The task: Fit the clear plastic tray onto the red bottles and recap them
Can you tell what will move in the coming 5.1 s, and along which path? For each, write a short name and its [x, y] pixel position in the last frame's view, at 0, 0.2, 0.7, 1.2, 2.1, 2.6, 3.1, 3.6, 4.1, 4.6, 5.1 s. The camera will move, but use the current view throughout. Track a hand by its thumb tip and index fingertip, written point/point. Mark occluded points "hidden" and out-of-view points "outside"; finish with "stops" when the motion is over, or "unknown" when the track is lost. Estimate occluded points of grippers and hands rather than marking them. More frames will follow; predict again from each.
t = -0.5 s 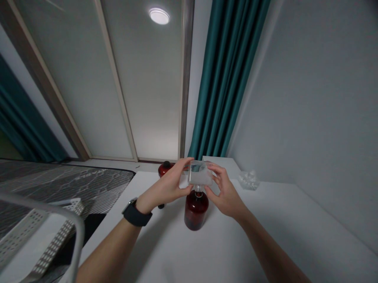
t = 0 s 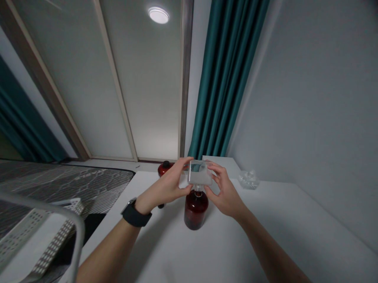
right hand: [205, 187]/[207, 169] [205, 186]/[207, 169] [205, 187]/[207, 169] [206, 186]/[206, 169] [207, 187]/[206, 169] [209, 186]/[209, 162] stops

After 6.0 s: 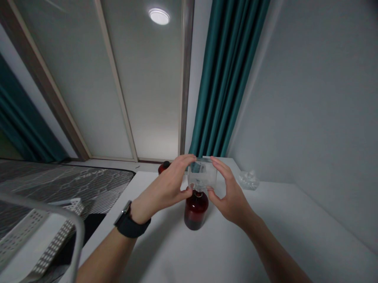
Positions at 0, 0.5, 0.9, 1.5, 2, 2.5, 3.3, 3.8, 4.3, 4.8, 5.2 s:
clear square plastic bottle: [202, 175] [202, 174] [203, 174] [203, 174] [203, 174] [204, 174] [204, 173] [204, 173] [203, 176] [202, 177] [194, 175]
left hand: [192, 184]/[200, 160] [190, 184]/[200, 161] [190, 183]/[201, 161] [191, 184]/[200, 161] [191, 184]/[201, 161] [191, 183]/[201, 161] [192, 184]/[201, 161] [192, 183]/[201, 161] [191, 186]/[200, 161] [190, 187]/[197, 162] [186, 188]/[187, 162]
right hand: [211, 185]/[211, 162] [212, 186]/[212, 163] [212, 186]/[213, 163] [212, 186]/[214, 165] [212, 186]/[215, 165] [212, 186]/[215, 165] [212, 185]/[217, 165] [212, 185]/[218, 164] [212, 187]/[215, 162] [212, 188]/[211, 162] [211, 194]/[212, 167]

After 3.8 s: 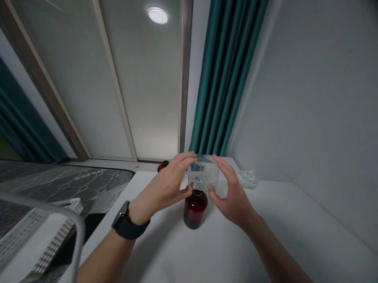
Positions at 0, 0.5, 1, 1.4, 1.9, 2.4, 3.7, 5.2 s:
clear square plastic bottle: [203, 172] [202, 175] [201, 176] [193, 174] [169, 185] [163, 198] [182, 225] [185, 242]
clear pump top with tube: hidden hidden hidden hidden hidden hidden [141, 211] [186, 230]
left hand: [191, 182]/[200, 160] [190, 185]/[199, 160] [189, 186]/[197, 161] [186, 187]/[186, 161] [167, 197]/[162, 172] [163, 205]/[161, 188] [166, 207]/[170, 204] [182, 232]/[186, 220]
right hand: [212, 184]/[217, 163] [211, 186]/[214, 161] [211, 187]/[210, 161] [210, 193]/[212, 166] [209, 217]/[201, 206] [208, 215]/[199, 202] [193, 238]/[191, 207] [192, 236]/[192, 213]

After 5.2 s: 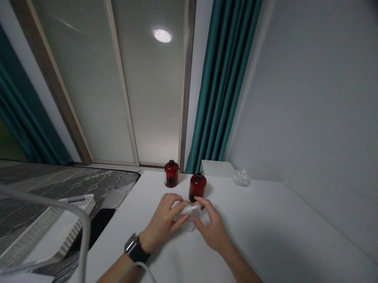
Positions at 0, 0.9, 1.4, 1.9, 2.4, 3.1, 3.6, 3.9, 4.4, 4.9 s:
clear square plastic bottle: [189, 219] [188, 217] [196, 223] [192, 221] [191, 218] stops
clear pump top with tube: [190, 208] [209, 203] [205, 208] [197, 208] [193, 205] stops
left hand: [187, 213]/[189, 203] [184, 224]/[187, 202] [193, 233]/[195, 207] [192, 231]/[193, 208] [188, 224]/[190, 205] stops
right hand: [194, 217]/[194, 199] [215, 202]/[210, 189] [207, 207]/[202, 198] [197, 211]/[195, 196] [196, 214]/[199, 192] [200, 211]/[199, 193] [201, 210]/[198, 193] [201, 209]/[199, 194] [194, 211]/[197, 192] [194, 212]/[197, 192]

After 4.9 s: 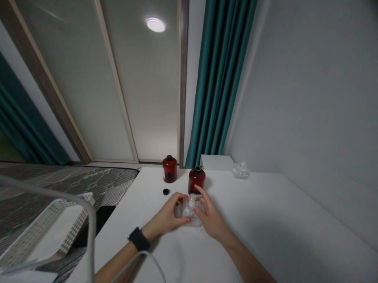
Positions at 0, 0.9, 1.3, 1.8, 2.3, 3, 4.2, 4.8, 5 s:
clear square plastic bottle: [190, 212] [189, 212] [188, 210] [152, 181] stops
small black screw cap: [166, 191] [166, 191] [166, 191] [166, 191] [166, 191] [166, 193] [191, 203] [208, 192] [211, 191]
clear pump top with tube: [193, 200] [191, 199] [188, 196] [152, 172] stops
left hand: [190, 219]/[189, 199] [189, 218]/[189, 200] [186, 214]/[185, 198] [155, 182]/[149, 174] [153, 182]/[146, 175] [167, 196]/[172, 190] [189, 207]/[191, 198] [192, 187]/[189, 173] [202, 182]/[198, 165]
right hand: [193, 206]/[195, 186] [192, 206]/[195, 188] [196, 202]/[198, 187] [197, 203]/[197, 189] [197, 204]/[196, 190] [197, 203]/[197, 189] [193, 202]/[193, 201] [208, 191]/[208, 180] [210, 191]/[210, 181]

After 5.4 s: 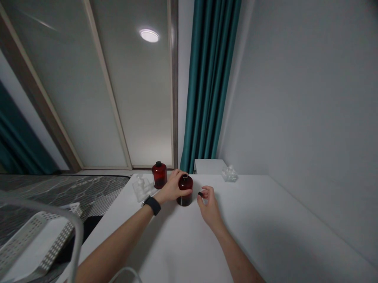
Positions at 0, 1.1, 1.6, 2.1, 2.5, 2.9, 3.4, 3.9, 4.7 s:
dark red bottle: [185, 190] [178, 213] stops
small black screw cap: [201, 194] [194, 196] [179, 196] stops
left hand: [190, 190]/[189, 177] [175, 214]/[173, 197] stops
right hand: [199, 195]/[202, 189] [194, 197]/[195, 195] [182, 197]/[178, 194] [181, 201]/[175, 197] [183, 203]/[180, 197] [183, 204]/[185, 190] stops

